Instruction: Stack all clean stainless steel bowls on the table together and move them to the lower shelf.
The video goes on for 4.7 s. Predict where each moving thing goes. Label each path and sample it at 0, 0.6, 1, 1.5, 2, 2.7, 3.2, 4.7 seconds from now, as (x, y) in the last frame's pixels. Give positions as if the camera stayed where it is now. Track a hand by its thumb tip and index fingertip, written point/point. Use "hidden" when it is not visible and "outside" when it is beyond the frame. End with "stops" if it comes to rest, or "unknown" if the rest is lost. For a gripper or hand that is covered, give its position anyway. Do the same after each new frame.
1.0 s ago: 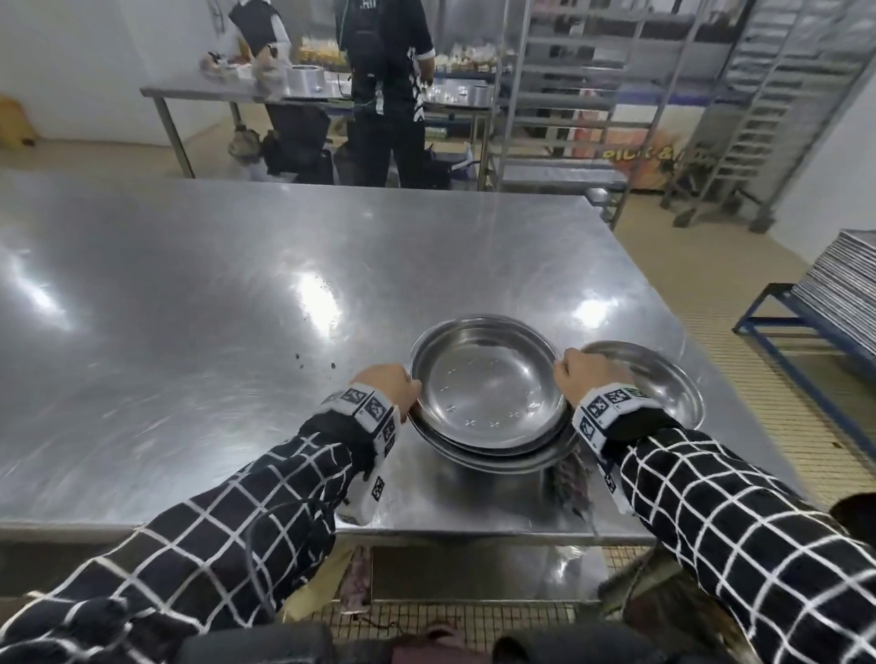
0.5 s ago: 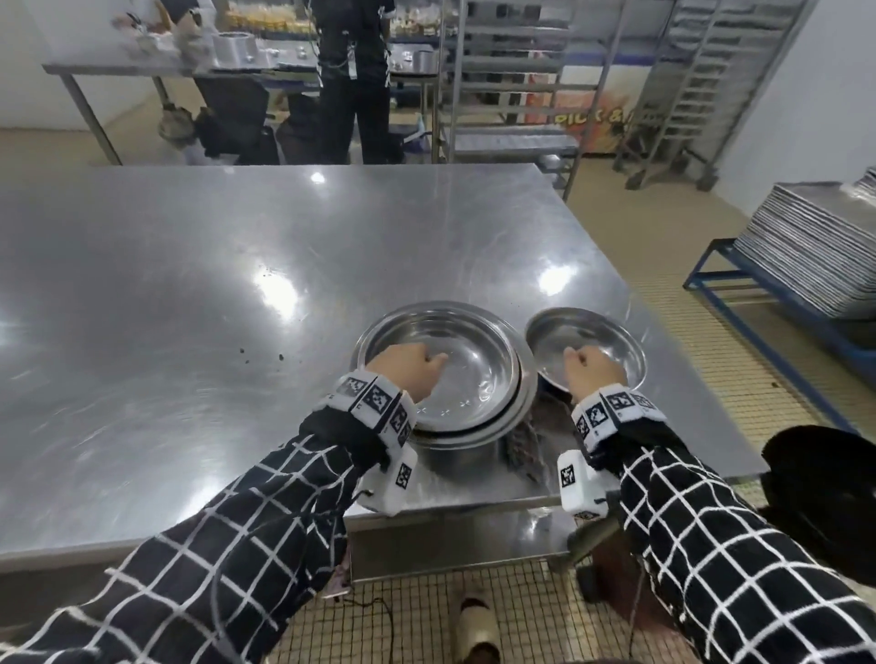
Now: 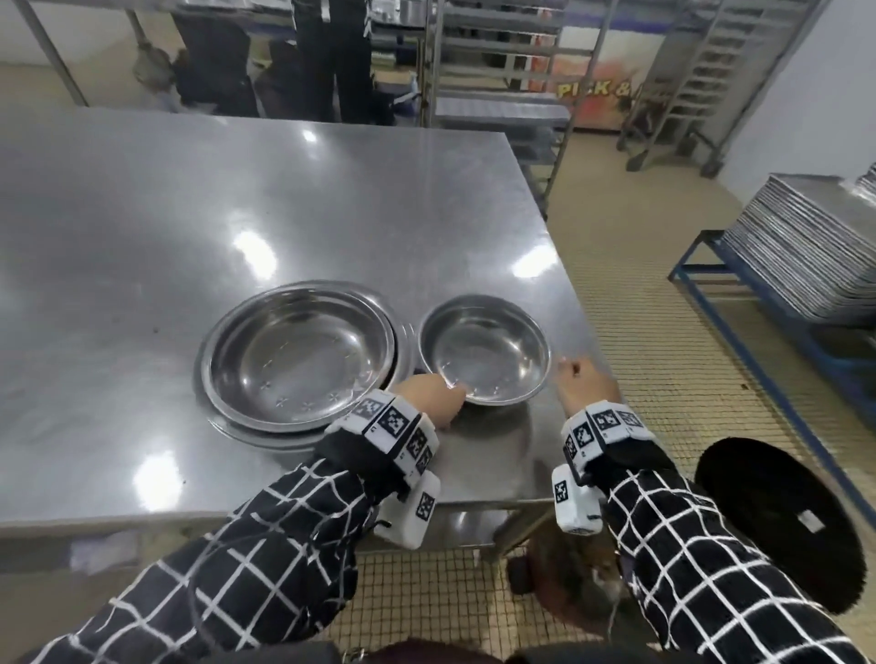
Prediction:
small steel bowl: (483, 350) (495, 350) (503, 335) (383, 327) (295, 359) (307, 352) (315, 336) outside
medium steel bowl: (300, 357) (300, 357) (300, 357) (300, 357) (300, 357) (308, 363) (316, 348) outside
large nested steel bowls: (304, 370) (304, 370) (304, 370) (304, 370) (304, 370) (311, 377) (317, 366) outside
left hand: (460, 382)/(446, 410) (469, 376)/(469, 391) (446, 356)/(429, 345) (304, 325)/(299, 325) (221, 361)/(213, 347) (234, 369)/(211, 346) (243, 341)/(220, 340) outside
right hand: (564, 358)/(566, 374) (551, 361)/(549, 370) (567, 358)/(558, 361) (457, 361)/(450, 362) (365, 365)/(376, 390) (362, 366)/(423, 339) (368, 344)/(405, 329) outside/(435, 628)

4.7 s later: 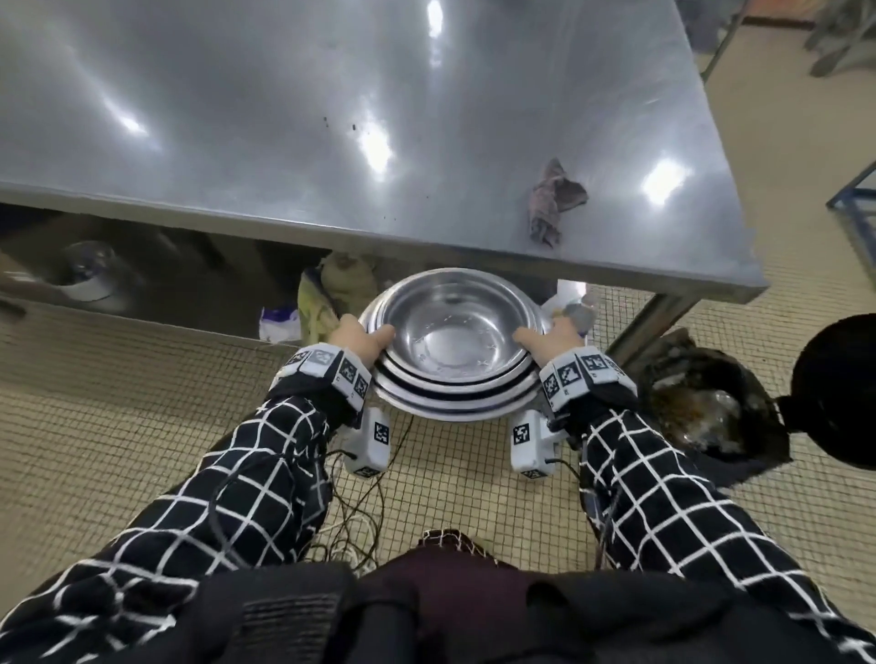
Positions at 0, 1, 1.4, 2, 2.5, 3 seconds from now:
small steel bowl: (456, 326) (479, 384) (487, 368) (493, 356) (494, 361) (494, 349)
medium steel bowl: (456, 337) (479, 390) (487, 372) (493, 360) (494, 365) (493, 353)
large nested steel bowls: (456, 353) (478, 402) (487, 380) (492, 366) (492, 370) (492, 357)
left hand: (389, 328)/(358, 330) (442, 385)/(420, 387) (459, 366)/(440, 365) (470, 352)/(450, 350) (482, 395)/(465, 358) (478, 378)/(468, 349)
right hand: (517, 334)/(551, 327) (516, 390)/(534, 389) (513, 372)/(535, 368) (523, 358)/(534, 354) (501, 394)/(510, 370) (506, 377)/(520, 356)

